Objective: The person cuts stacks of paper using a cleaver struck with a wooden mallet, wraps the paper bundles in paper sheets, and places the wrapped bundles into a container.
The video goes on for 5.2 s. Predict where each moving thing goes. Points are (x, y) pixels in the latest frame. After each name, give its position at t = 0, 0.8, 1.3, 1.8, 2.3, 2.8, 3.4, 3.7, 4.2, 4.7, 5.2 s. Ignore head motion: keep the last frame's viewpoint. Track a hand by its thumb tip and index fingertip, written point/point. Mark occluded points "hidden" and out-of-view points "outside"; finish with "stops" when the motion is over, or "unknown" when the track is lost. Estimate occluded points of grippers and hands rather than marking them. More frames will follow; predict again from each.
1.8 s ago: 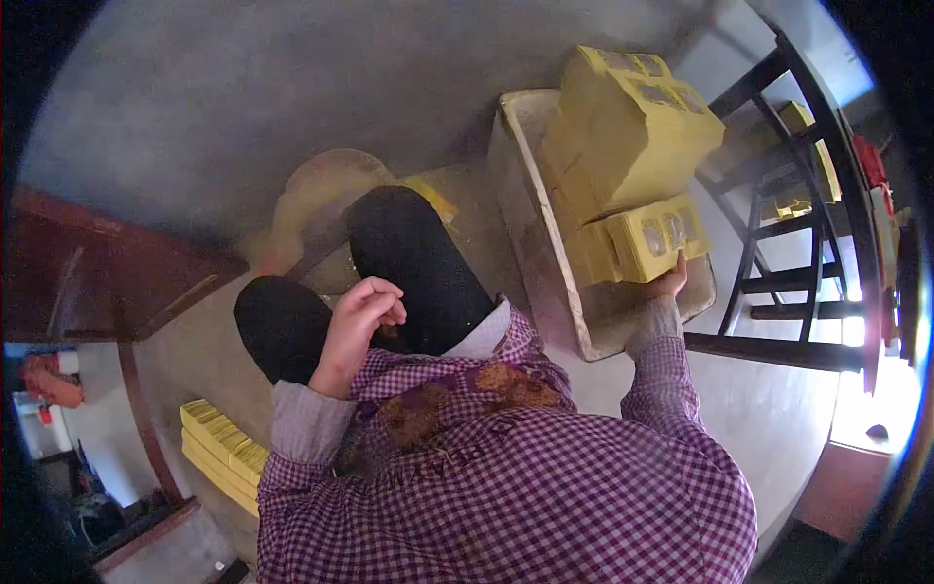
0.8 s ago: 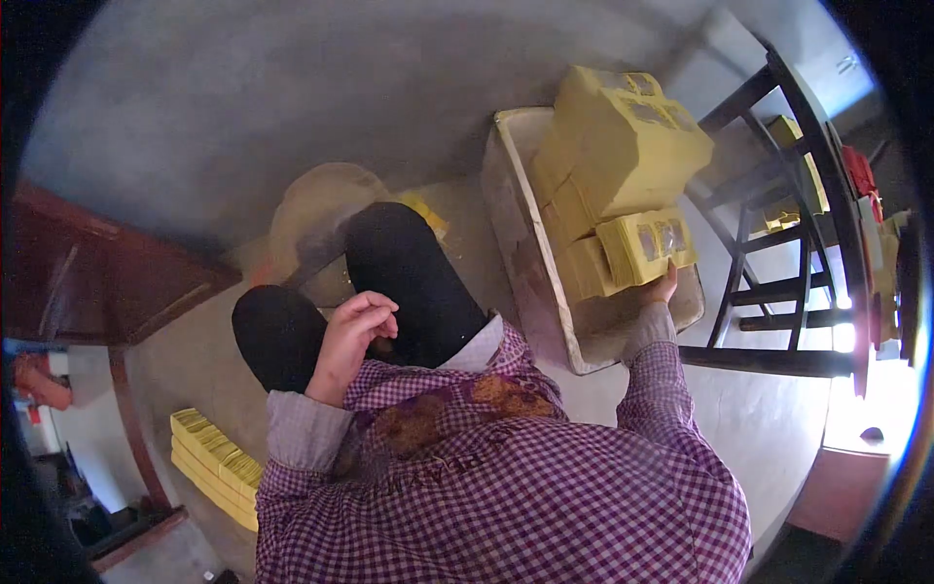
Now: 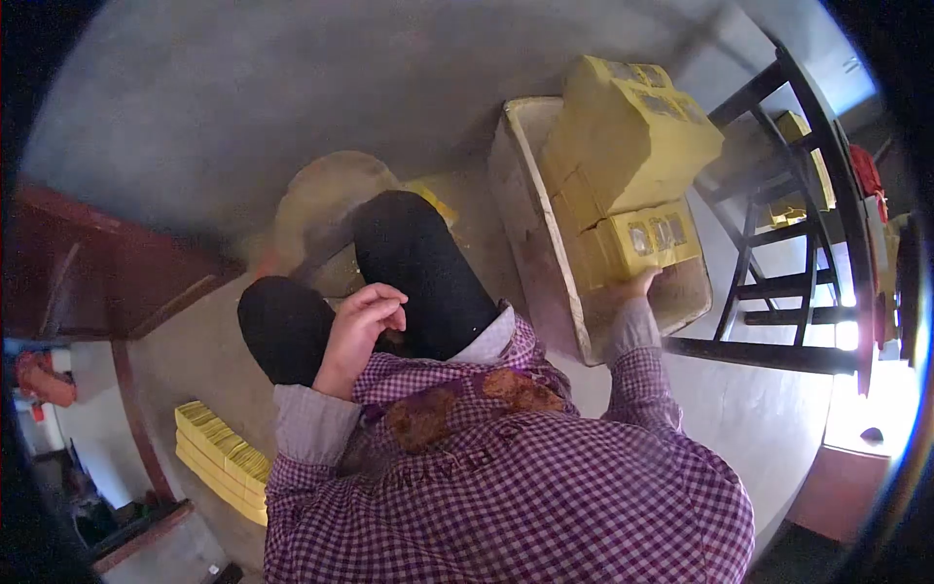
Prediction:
tall bundle of yellow paper: (222, 460) (222, 460) (222, 460) (222, 460) (222, 460) (222, 460) (213, 464) (220, 461) (221, 463) (231, 448) (230, 382)
red plastic string: hidden hidden hidden hidden hidden (210, 465) (201, 460) (204, 456) (210, 461) (225, 449) (218, 383)
left hand: (393, 302)/(401, 299) (392, 302)/(401, 299) (391, 301)/(401, 298) (383, 304)/(394, 299) (236, 455)/(239, 451) (245, 487)/(245, 488) (227, 481)/(227, 481) (229, 473)/(229, 474) (254, 492)/(252, 494) (176, 464)/(180, 466) (204, 418)/(207, 425)
right hand: (656, 261)/(631, 248) (652, 259)/(632, 247) (688, 247)/(668, 237) (675, 248)/(662, 240) (534, 187)/(518, 172) (353, 262)/(350, 254) (364, 296)/(362, 288) (378, 299)/(372, 288) (372, 303)/(368, 295) (224, 383)/(218, 374) (238, 382)/(247, 347)

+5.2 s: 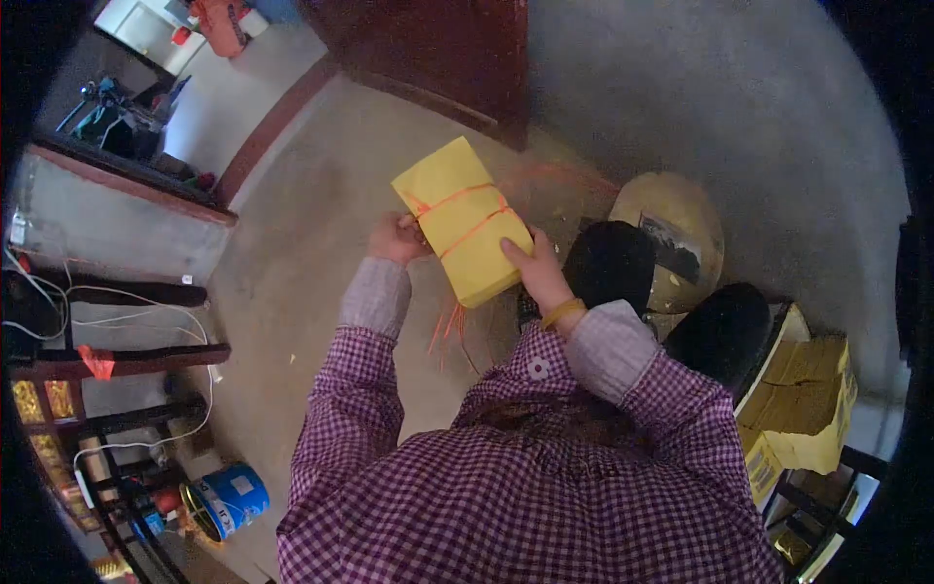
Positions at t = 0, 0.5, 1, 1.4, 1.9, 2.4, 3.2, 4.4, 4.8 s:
tall bundle of yellow paper: (464, 222) (508, 170) (536, 129) (530, 121) (541, 123) stops
metal cleaver: (668, 248) (668, 248) (668, 248) (667, 248) (667, 248) (677, 255) (457, 156) (519, 110) (526, 111)
red plastic string: (463, 213) (504, 148) (537, 111) (529, 96) (544, 106) (544, 106) (534, 111) (556, 115) (561, 114)
left hand: (401, 214)/(400, 222) (447, 164)/(444, 173) (484, 117)/(492, 112) (545, 167)/(544, 165) (645, 262)/(648, 252) (650, 259)/(667, 230) (452, 189)/(451, 193) (523, 137)/(520, 142) (529, 139)/(526, 144)
right hand: (501, 244)/(527, 227) (554, 149)/(575, 154) (571, 109)/(598, 106) (573, 94)/(596, 88) (618, 116)/(619, 106) (717, 140)/(704, 131) (517, 87)/(519, 77) (532, 73)/(538, 73) (552, 50)/(551, 44)

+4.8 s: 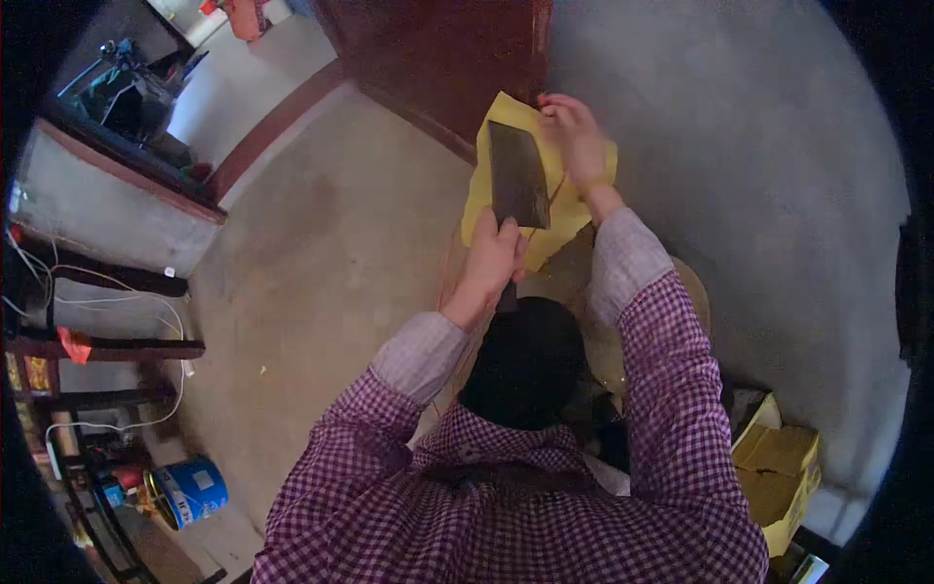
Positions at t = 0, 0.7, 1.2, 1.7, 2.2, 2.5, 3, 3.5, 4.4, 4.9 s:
metal cleaver: (518, 178) (520, 193) (518, 191) (544, 170) (561, 159) (561, 161) (562, 155) (563, 160) (561, 163) (658, 319)
red plastic string: (558, 182) (563, 170) (564, 167) (575, 152) (581, 150) (580, 150) (582, 149) (583, 151) (608, 112) (608, 112)
left hand: (514, 217)/(510, 222) (512, 239)/(510, 235) (509, 234)/(507, 234) (534, 209)/(530, 210) (554, 179)/(550, 180) (556, 177)/(555, 179) (556, 170)/(556, 175) (558, 172)/(559, 176) (549, 211)/(544, 210) (622, 343)/(639, 309)
right hand: (560, 109)/(560, 101) (561, 136)/(561, 132) (562, 132)/(568, 137) (582, 130)/(582, 128) (579, 130)/(579, 128) (577, 131)/(577, 129) (579, 130)/(579, 130) (582, 135)/(578, 131) (589, 198)/(606, 197) (748, 331)/(747, 318)

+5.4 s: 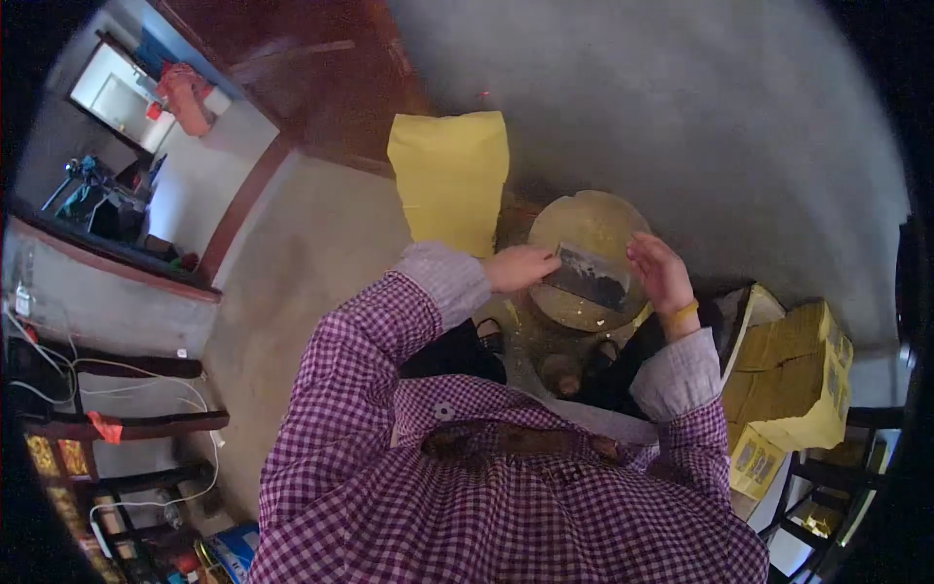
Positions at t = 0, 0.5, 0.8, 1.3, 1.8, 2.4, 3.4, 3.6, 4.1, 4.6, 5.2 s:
thick yellow paper stack with foil print: hidden hidden hidden (435, 168) (423, 165) (391, 87) (634, 274) (607, 330) (621, 261) (593, 149) (646, 168)
metal cleaver: (588, 277) (568, 273) stops
left hand: (542, 277)/(552, 260) (377, 131)/(383, 137) (388, 135)/(401, 143) (379, 146)/(394, 152) (371, 149)/(388, 150) (410, 174)/(442, 173) (491, 257)/(524, 215) (456, 283)/(505, 265) (547, 251)/(564, 242) (561, 155)/(482, 44) (668, 204)/(663, 99)
right hand: (646, 240)/(637, 232) (513, 105)/(502, 124) (481, 120)/(466, 140) (462, 117)/(459, 134) (452, 126)/(445, 142) (480, 61)/(460, 65) (729, 320)/(704, 289) (705, 356)/(688, 316) (704, 297)/(692, 257) (667, 180)/(677, 157) (678, 172)/(642, 147)

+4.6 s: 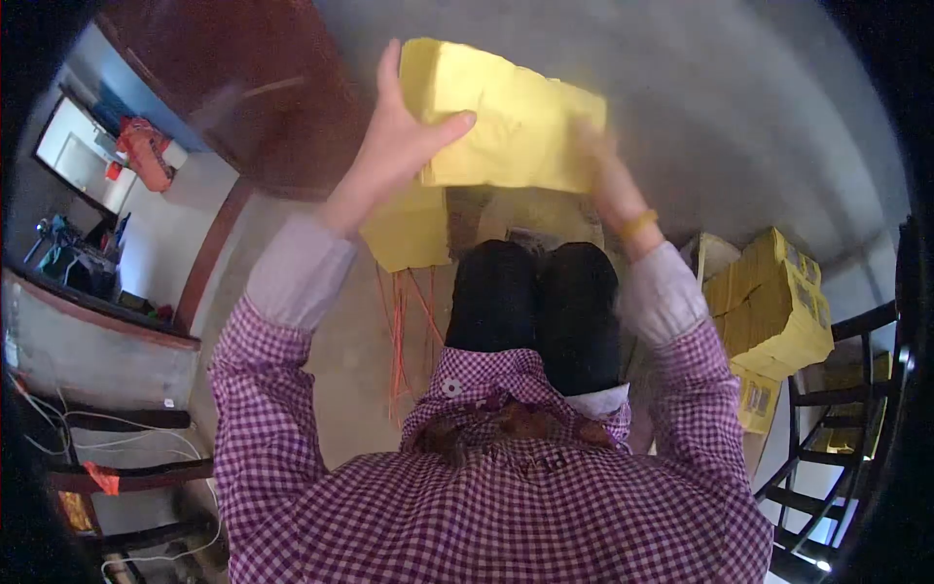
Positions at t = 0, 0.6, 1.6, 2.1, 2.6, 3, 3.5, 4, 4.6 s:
thick yellow paper stack with foil print: (505, 120) (560, 134) (538, 191) (526, 208) (550, 199) (548, 204) (549, 213) (546, 207) (545, 164)
left hand: (474, 122)/(409, 56) (578, 151)/(558, 72) (557, 237)/(591, 220) (434, 172)/(446, 166) (480, 168)/(506, 174) (481, 173)/(503, 183) (492, 194)/(500, 191) (491, 193)/(495, 189) (494, 136)/(517, 145)
right hand: (570, 132)/(586, 119) (592, 134)/(559, 123) (573, 156)/(557, 167) (546, 162)/(534, 176) (623, 181)/(588, 180) (625, 183)/(595, 179) (624, 200)/(604, 197) (593, 225)/(602, 184) (606, 152)/(584, 161)

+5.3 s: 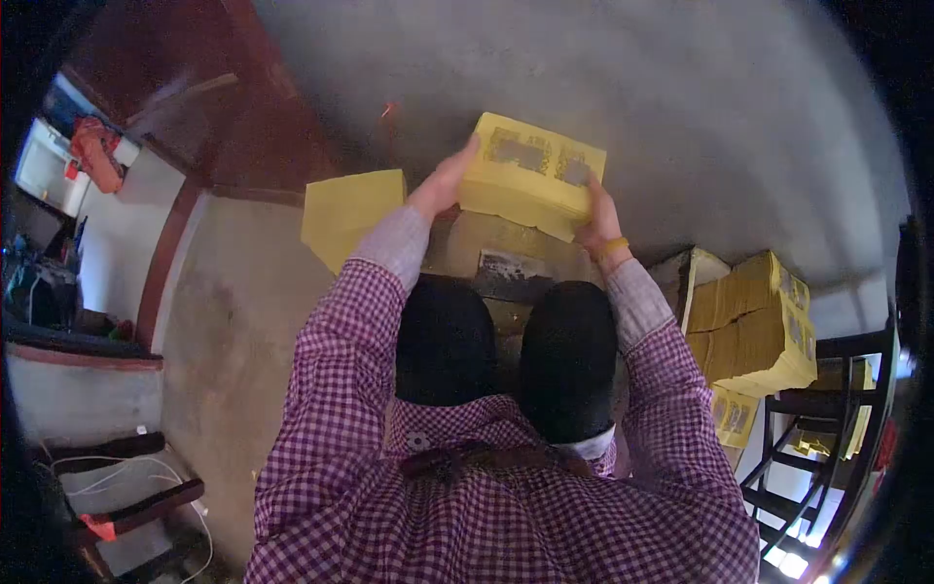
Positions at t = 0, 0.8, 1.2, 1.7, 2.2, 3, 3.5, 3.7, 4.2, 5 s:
metal cleaver: (514, 274) (514, 274) (514, 274) (514, 274) (514, 274) (514, 274) (515, 281) (521, 284) (513, 210) (508, 199)
left hand: (475, 138)/(495, 148) (500, 227)/(501, 225) (456, 151)/(450, 155) (480, 152)/(492, 163) (481, 152)/(500, 162) (460, 143)/(484, 155) (450, 309)/(453, 274) (480, 327)/(475, 303) (491, 281)/(484, 261) (484, 259)/(471, 260)
right hand: (595, 173)/(569, 173) (612, 175)/(586, 179) (579, 169)/(571, 177) (580, 161)/(555, 173) (594, 168)/(567, 172) (593, 180)/(567, 178) (553, 200)/(560, 162) (552, 211)/(568, 169) (551, 216)/(565, 176) (494, 344)/(508, 325)

